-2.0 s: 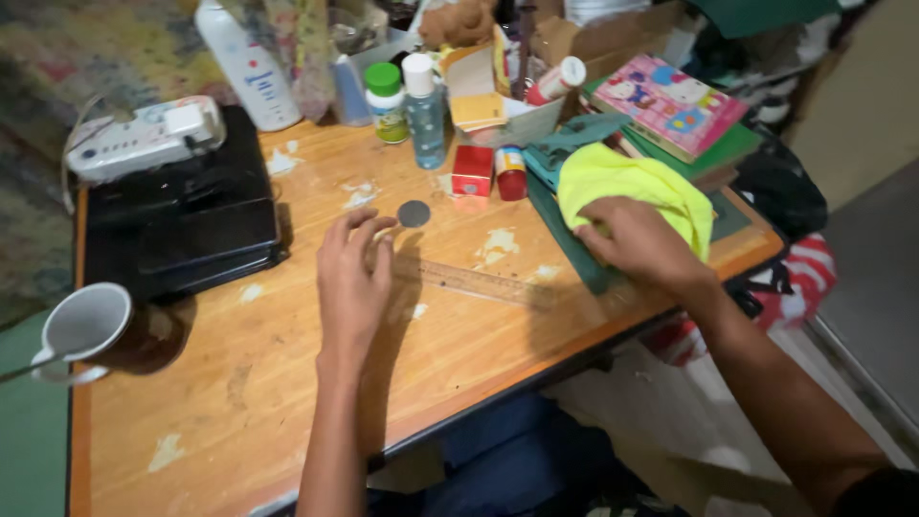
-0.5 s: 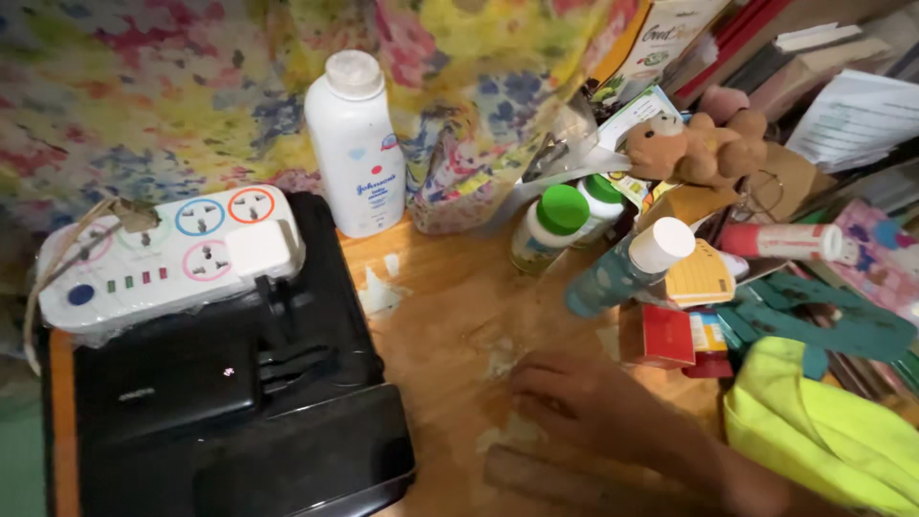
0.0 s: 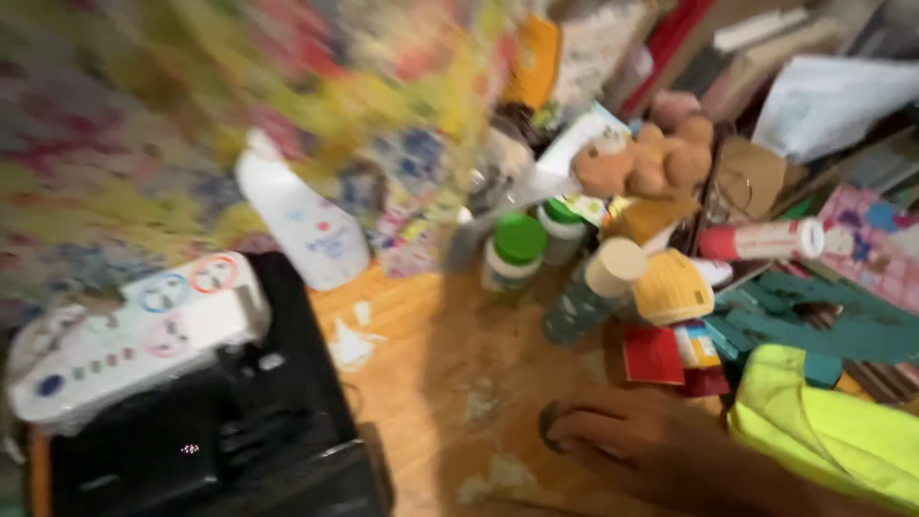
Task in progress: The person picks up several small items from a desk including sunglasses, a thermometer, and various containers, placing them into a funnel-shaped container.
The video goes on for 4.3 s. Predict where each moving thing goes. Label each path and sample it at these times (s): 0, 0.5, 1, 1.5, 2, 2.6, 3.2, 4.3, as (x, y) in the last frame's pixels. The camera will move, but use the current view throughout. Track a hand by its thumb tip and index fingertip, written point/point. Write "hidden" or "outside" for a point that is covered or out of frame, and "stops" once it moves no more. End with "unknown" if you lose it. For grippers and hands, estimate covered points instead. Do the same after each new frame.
clear blue bottle with white cap: (590, 294) (590, 294) (590, 294) (590, 294) (583, 384) (497, 483) (489, 490) outside
white baby powder bottle: (304, 218) (304, 218) (304, 218) (304, 218) (304, 218) (304, 218) (344, 211) outside
right hand: (574, 450)/(563, 433) (603, 460)/(610, 451) (774, 334)/(762, 326) (654, 336)/(727, 257) (579, 423)/(590, 348) (470, 364)/(458, 299) (337, 213)/(326, 107) outside

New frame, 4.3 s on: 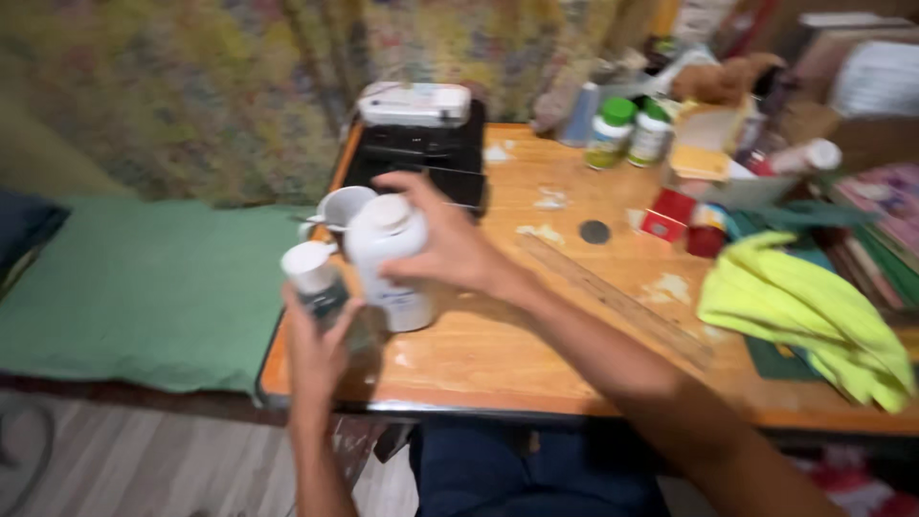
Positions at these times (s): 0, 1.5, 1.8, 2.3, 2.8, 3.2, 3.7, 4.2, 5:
clear blue bottle with white cap: (320, 290) (265, 316) stops
white baby powder bottle: (391, 266) (318, 274) stops
white pill bottle with green lid: (610, 134) (610, 134) (567, 136) (457, 260) (378, 343) (362, 341) stops
white pill bottle with green lid: (649, 135) (649, 135) (649, 135) (649, 135) (649, 135) (649, 135) (649, 135) (607, 121) (449, 251)
left hand: (353, 312)/(318, 277) (546, 234)/(535, 250) (531, 225)/(522, 243) (430, 291)/(429, 292) (375, 380)/(335, 366) (504, 347)/(493, 339) (522, 276)/(518, 278) (518, 280)/(515, 285) (494, 324)/(492, 328)
right hand: (382, 274)/(377, 181) (574, 166)/(617, 127) (555, 152)/(585, 130) (456, 290)/(462, 245) (387, 376)/(388, 321) (492, 305)/(494, 272) (587, 163)/(583, 141) (595, 142)/(600, 128) (467, 271)/(459, 218)

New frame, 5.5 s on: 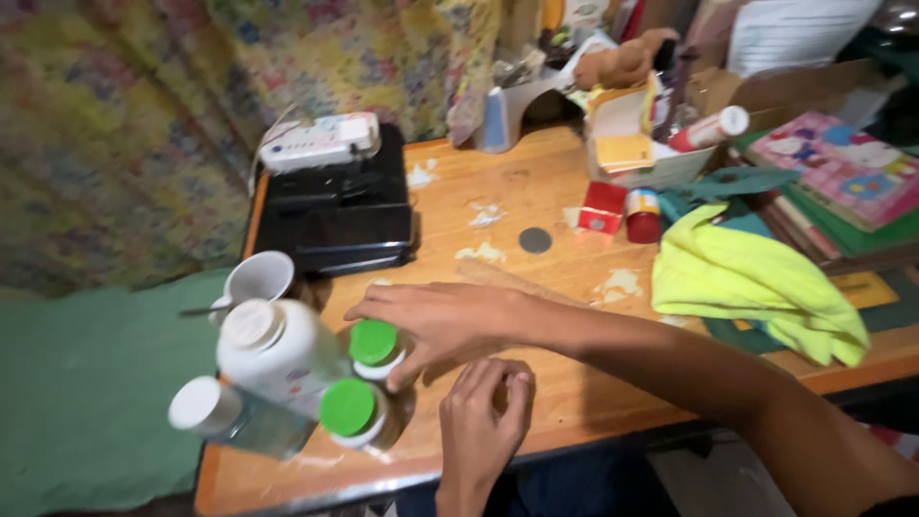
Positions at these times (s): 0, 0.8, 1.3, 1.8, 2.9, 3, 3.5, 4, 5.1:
translucent plastic pitcher with long spout: (507, 112) (506, 105) (503, 120) (544, 164) (601, 304) (599, 313) (591, 320) (581, 317) (581, 317)
small white wrapped item: hidden hidden (605, 300) (605, 300) (605, 300) (605, 300) (605, 300) (605, 298) (912, 302)
left hand: (517, 375)/(517, 377) (506, 243)/(507, 241) (485, 234)/(486, 235) (494, 239)/(475, 218) (547, 284)/(552, 259) (569, 305)/(571, 280) (557, 321)/(590, 300) (565, 288)/(576, 278) (812, 334)/(824, 300)
right hand: (397, 382)/(356, 316) (554, 89)/(548, 75) (542, 94)/(540, 83) (607, 165)/(617, 152) (697, 350)/(697, 333) (680, 351)/(682, 333) (665, 352)/(664, 328) (685, 343)/(687, 309) (880, 318)/(911, 294)

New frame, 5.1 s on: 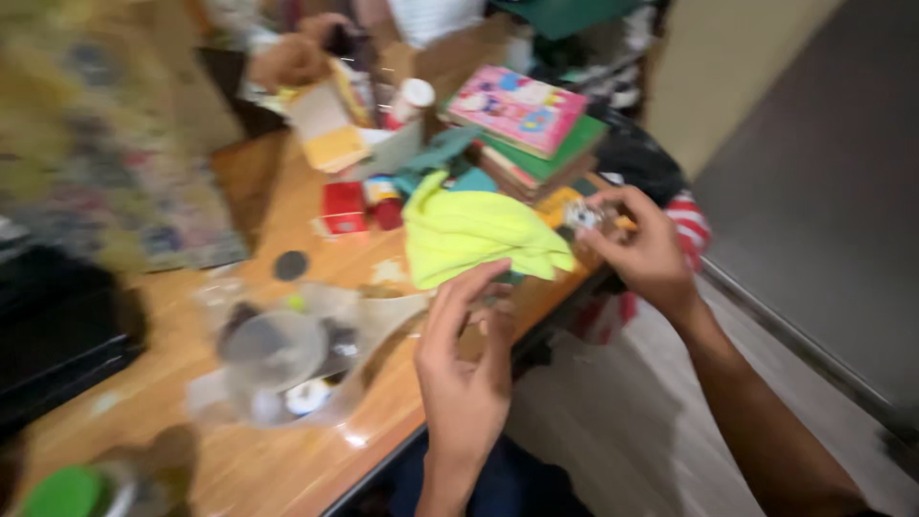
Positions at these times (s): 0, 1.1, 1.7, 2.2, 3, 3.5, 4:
translucent plastic pitcher with long spout: (294, 362) (294, 362) (302, 375) (310, 366) (317, 353) stops
round sunglasses in clear plastic bag: (340, 345) (340, 345) (338, 344) (349, 271) (534, 282) (520, 282) (544, 294)
left hand: (500, 301)/(496, 266) (283, 474)/(267, 472) (318, 462)/(301, 455) (317, 460)/(303, 440) (500, 336)/(504, 307) (497, 342)/(490, 313) (522, 340)/(505, 314)
right hand: (580, 237)/(591, 209) (400, 349)/(397, 307) (361, 274)/(367, 282) (429, 189)/(437, 209) (608, 196)/(596, 193) (564, 266)/(538, 246) (571, 281)/(540, 268)

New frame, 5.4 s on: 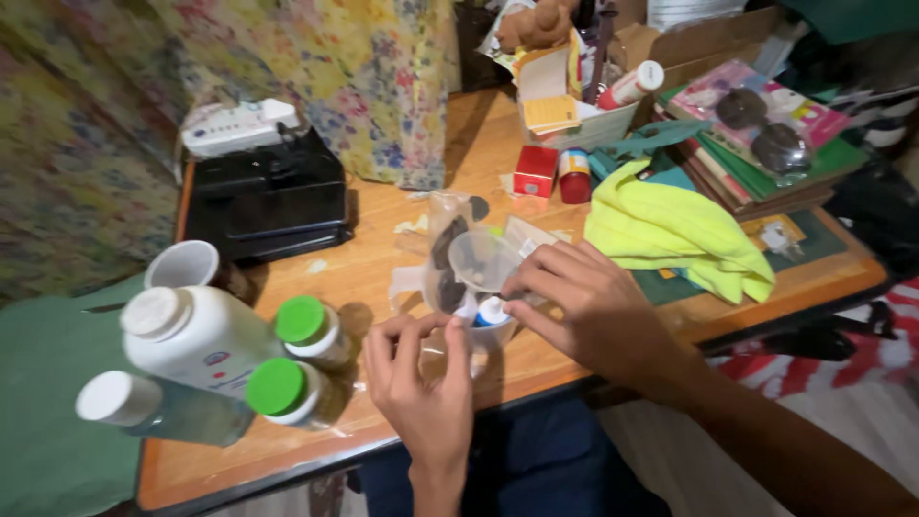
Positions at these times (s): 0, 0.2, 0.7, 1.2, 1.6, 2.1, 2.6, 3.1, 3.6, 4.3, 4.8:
yellow and blue glue tube: (491, 313) (489, 313) (489, 317) (566, 249) (666, 246) (683, 277) (650, 305) (613, 337) (421, 377) (368, 396) (382, 401)
left hand: (458, 324)/(445, 321) (459, 326)/(449, 322) (455, 324)/(446, 320) (532, 333)/(474, 292) (630, 304)/(627, 249) (651, 285)/(654, 254) (657, 319)/(673, 312) (628, 366)/(639, 358) (476, 393)/(473, 367) (392, 433)/(384, 419) (436, 401)/(434, 395)
right hand: (512, 313)/(517, 296) (494, 317)/(503, 296) (489, 312)/(500, 299) (641, 162)/(636, 140) (724, 203)/(726, 210) (736, 249)/(719, 218) (677, 267)/(653, 253) (640, 312)/(620, 284) (458, 355)/(448, 320) (446, 397)/(445, 379) (480, 239)/(468, 185)

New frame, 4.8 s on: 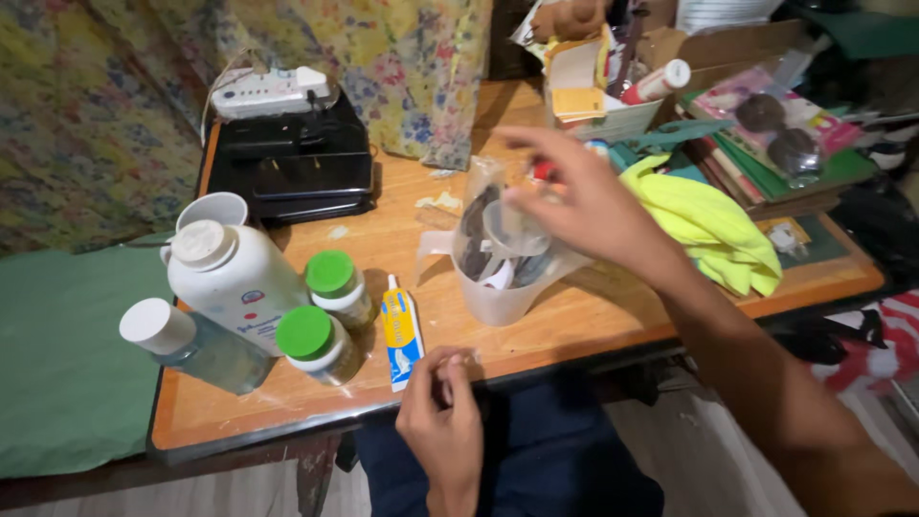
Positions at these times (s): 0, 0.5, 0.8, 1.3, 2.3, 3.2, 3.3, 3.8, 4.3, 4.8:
brown Ray-Ban sunglasses: (477, 230) (480, 222) (488, 185) (475, 237) (479, 171) (487, 150) (498, 160) (489, 173) (514, 220) (582, 240)
clear plastic sleeve: (484, 187) (485, 179) (512, 129) (541, 133) (651, 182) (623, 274) (619, 274) (623, 276) (667, 266) (689, 291)
left hand: (451, 360)/(449, 354) (471, 334)/(468, 325) (477, 334)/(474, 325) (449, 299)/(439, 286) (446, 153)/(436, 149) (409, 149)/(398, 150) (417, 158)/(404, 158) (403, 175)/(395, 177) (440, 220)/(429, 224) (507, 230)/(494, 224)
right hand: (513, 201)/(506, 148) (485, 159)/(487, 152) (535, 84)/(534, 79) (588, 85)/(584, 82) (694, 183)/(707, 156) (657, 263)/(668, 258) (634, 282)/(647, 270) (640, 281)/(642, 263) (715, 276)/(732, 263) (730, 291)/(748, 264)

